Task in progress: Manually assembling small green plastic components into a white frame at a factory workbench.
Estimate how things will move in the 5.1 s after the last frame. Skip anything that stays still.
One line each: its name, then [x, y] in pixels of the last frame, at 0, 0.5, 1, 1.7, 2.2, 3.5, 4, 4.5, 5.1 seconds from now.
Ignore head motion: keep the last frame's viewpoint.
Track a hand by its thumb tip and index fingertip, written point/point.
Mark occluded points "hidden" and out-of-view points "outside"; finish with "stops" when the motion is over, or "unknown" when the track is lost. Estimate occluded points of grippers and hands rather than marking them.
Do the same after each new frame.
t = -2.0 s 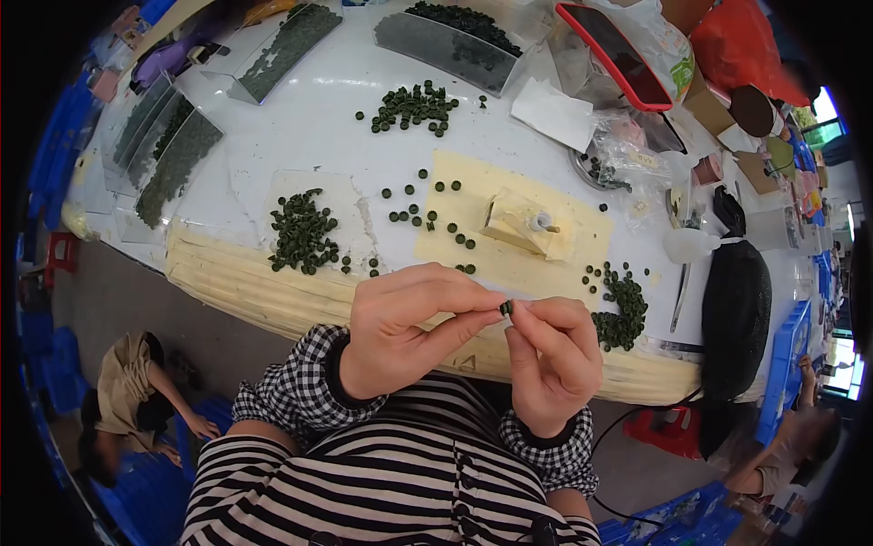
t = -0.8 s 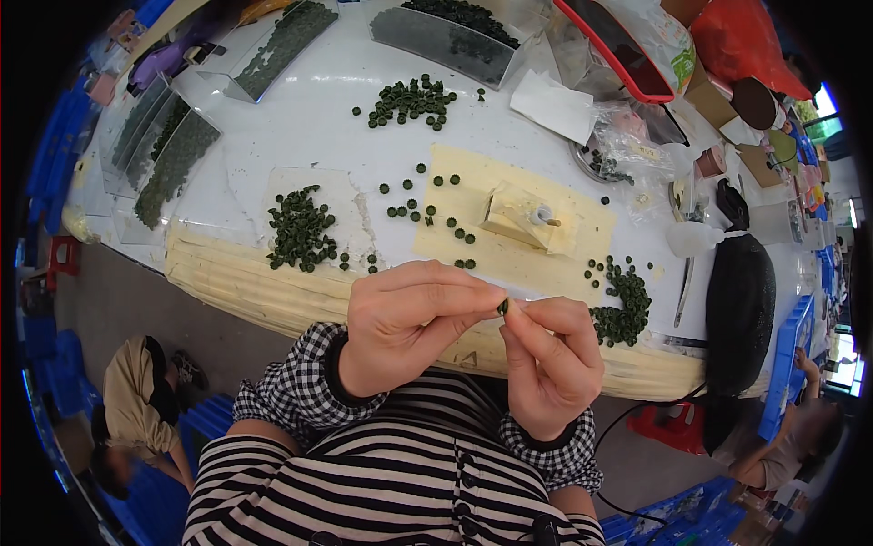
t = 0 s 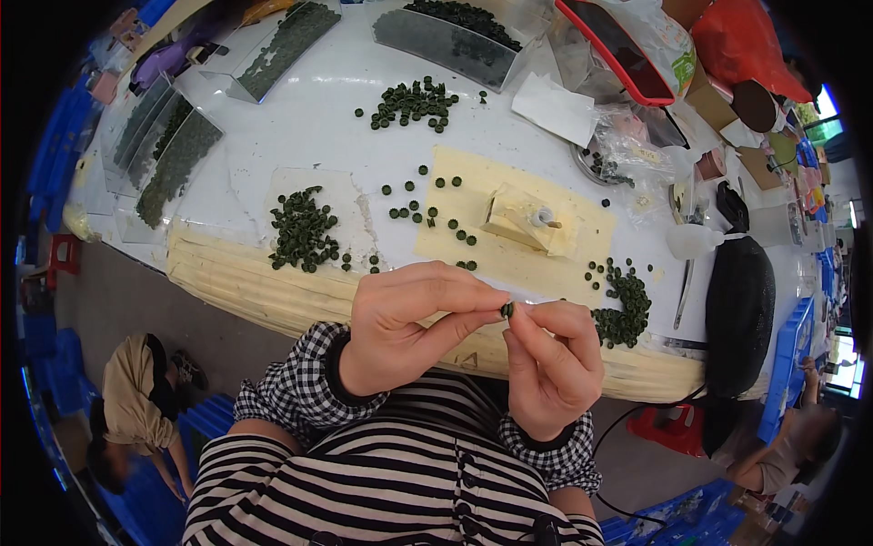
small dark green plastic wheel: [506, 310] [507, 309] [506, 309] [504, 299] [504, 297] [487, 305] [489, 302] [491, 283] [492, 290]
thin needle applicator with tan handle: [554, 224] [554, 224] [554, 224] [554, 224] [554, 224] [547, 297] [543, 292] [583, 219] [552, 222]
left hand: [486, 315]/[499, 296] [487, 314]/[500, 294] [491, 317]/[496, 300] [488, 309]/[491, 289] [486, 307]/[493, 287] [459, 300]/[487, 296] [462, 299]/[490, 295] [474, 298]/[480, 274] [473, 298]/[481, 276]
right hand: [500, 330]/[508, 309] [501, 329]/[509, 308] [501, 327]/[509, 305] [500, 321]/[511, 295] [501, 322]/[509, 297] [561, 294]/[554, 273] [546, 288]/[550, 269] [590, 223]/[602, 221] [505, 317]/[508, 283]

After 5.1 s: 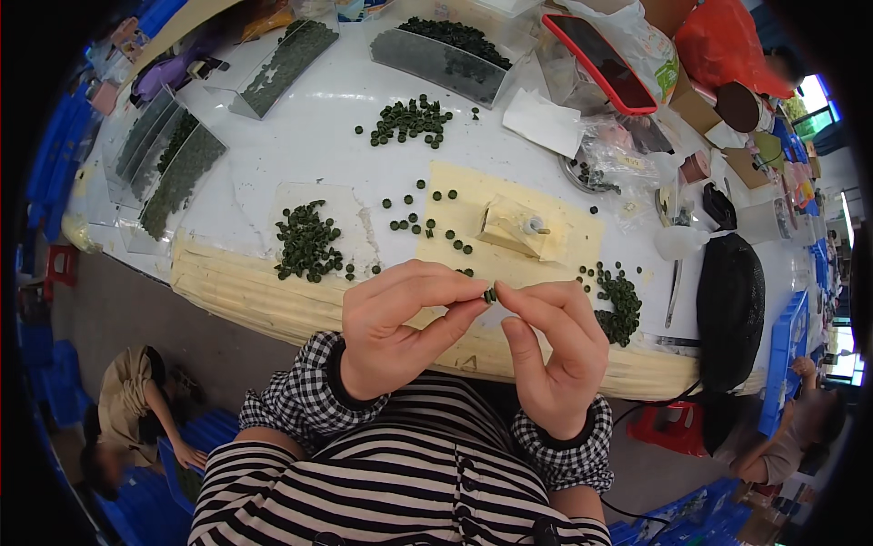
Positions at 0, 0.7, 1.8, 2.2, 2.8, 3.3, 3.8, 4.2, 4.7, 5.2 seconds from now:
left hand: [472, 303]/[479, 282] [471, 309]/[483, 286] [446, 297]/[458, 284] [413, 304]/[415, 284] [408, 314]/[401, 302] [410, 302]/[405, 288] [483, 332]/[501, 311] [480, 313]/[501, 288] [483, 328]/[498, 303] [482, 328]/[496, 303]

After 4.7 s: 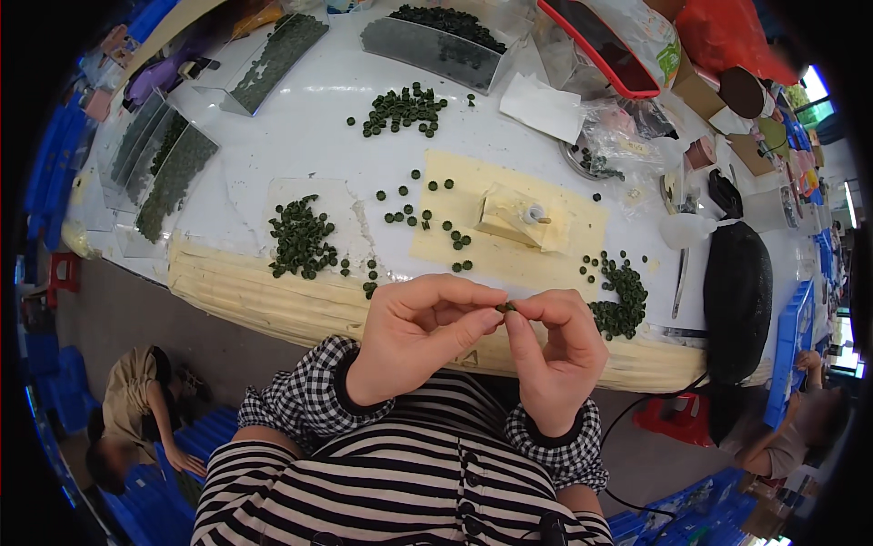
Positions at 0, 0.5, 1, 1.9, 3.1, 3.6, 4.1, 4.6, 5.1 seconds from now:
small dark green plastic wheel: [501, 308] [501, 310] [497, 305] [500, 312] [503, 311] [502, 311] [502, 317] [501, 311] [482, 281]
left hand: [482, 323]/[497, 295] [481, 322]/[496, 296] [479, 314]/[493, 292] [486, 320]/[500, 302] [483, 320]/[498, 299] [484, 319]/[499, 298] [484, 321]/[500, 307] [484, 321]/[496, 299] [455, 284]/[483, 267]
right hand: [506, 318]/[518, 308] [504, 316]/[517, 304] [500, 320]/[509, 301] [505, 331]/[507, 307] [500, 337]/[508, 309] [501, 336]/[510, 308] [500, 338]/[508, 312] [500, 337]/[508, 308] [556, 245]/[568, 221]

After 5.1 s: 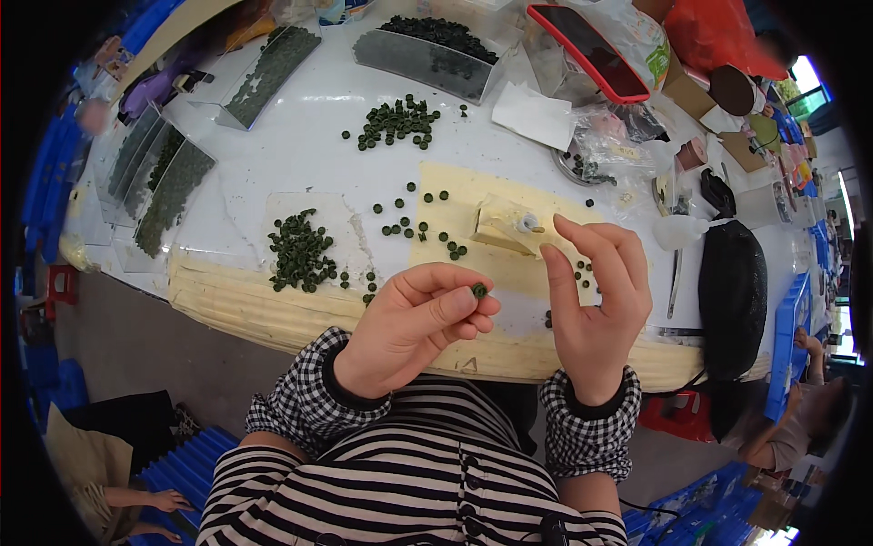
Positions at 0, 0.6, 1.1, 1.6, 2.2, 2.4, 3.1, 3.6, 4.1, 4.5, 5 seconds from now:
small dark green plastic wheel: [479, 291] [482, 291] [481, 291] [483, 295] [472, 291] [475, 294] [482, 298] [483, 300] [485, 302] stops
thin needle applicator with tan handle: [536, 228] [539, 289] [528, 282] [562, 224] [536, 229] stops
left hand: [453, 295]/[479, 277] [457, 293]/[486, 279] [452, 295]/[484, 278] [469, 309]/[471, 283] [460, 309]/[461, 283] [461, 313]/[466, 285] [470, 312]/[473, 286] [467, 312]/[475, 289] [469, 312]/[479, 289] [471, 317]/[480, 295] [476, 317]/[481, 294]
right hand: [550, 253]/[562, 229] [570, 280]/[558, 266] [543, 279]/[540, 265] [571, 221]/[581, 221] [516, 291]/[521, 261] [483, 319]/[484, 287] [485, 322]/[488, 292] [488, 327]/[487, 293] [490, 329]/[488, 295] [492, 332]/[492, 300] [495, 331]/[493, 302]

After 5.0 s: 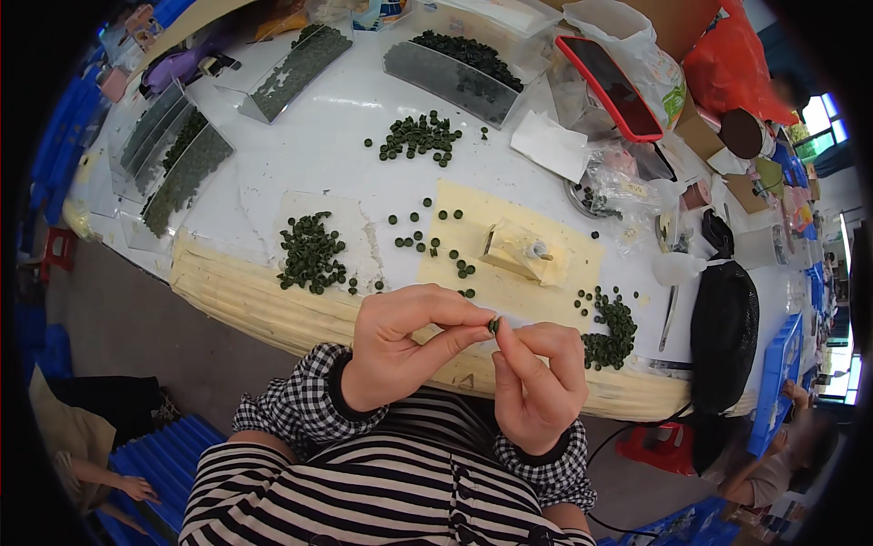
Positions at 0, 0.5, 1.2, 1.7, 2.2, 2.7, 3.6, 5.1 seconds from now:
small dark green plastic wheel: [494, 325] [494, 334] [477, 349] [483, 346] [488, 334] [491, 335] [502, 324] [490, 340]
left hand: [479, 334]/[487, 313] [481, 341]/[489, 318] [471, 351]/[480, 333] [474, 351]/[484, 328] [476, 342]/[494, 314] [477, 336]/[498, 312] [479, 343]/[494, 314] [476, 349]/[485, 331]
right hand: [495, 349]/[499, 321] [496, 348]/[501, 320] [504, 355]/[516, 326] [506, 356]/[518, 327] [490, 361]/[496, 335] [491, 361]/[497, 336] [489, 355]/[500, 325] [485, 365]/[491, 336]

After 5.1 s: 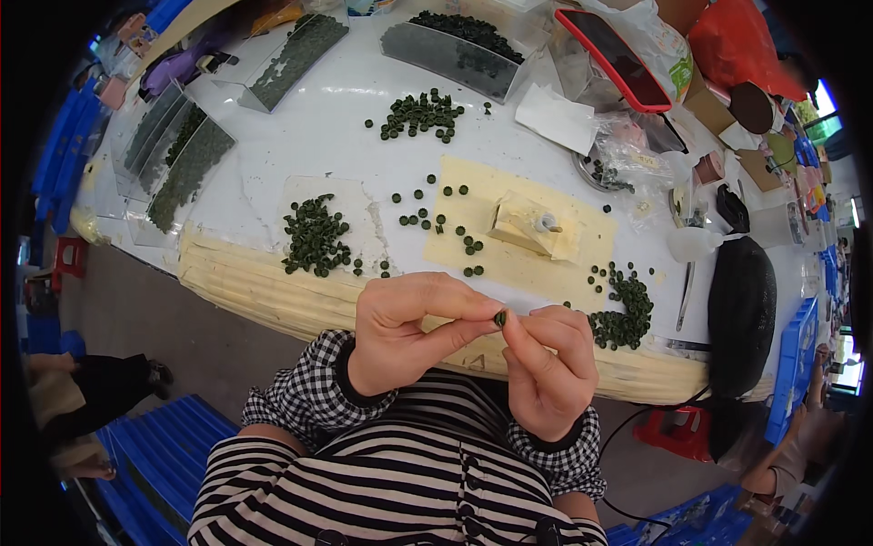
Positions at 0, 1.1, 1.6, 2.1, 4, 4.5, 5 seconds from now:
small dark green plastic wheel: [499, 318] [486, 329] [486, 330] [487, 330] [502, 325] [502, 305] [500, 303]
left hand: [484, 328]/[493, 308] [481, 330]/[486, 316] [479, 331]/[483, 316] [482, 331]/[487, 317] [492, 333]/[501, 312] [489, 310]/[512, 283] [485, 310]/[509, 282]
right hand: [495, 345]/[500, 313] [506, 336]/[516, 302] [506, 335]/[515, 304] unknown

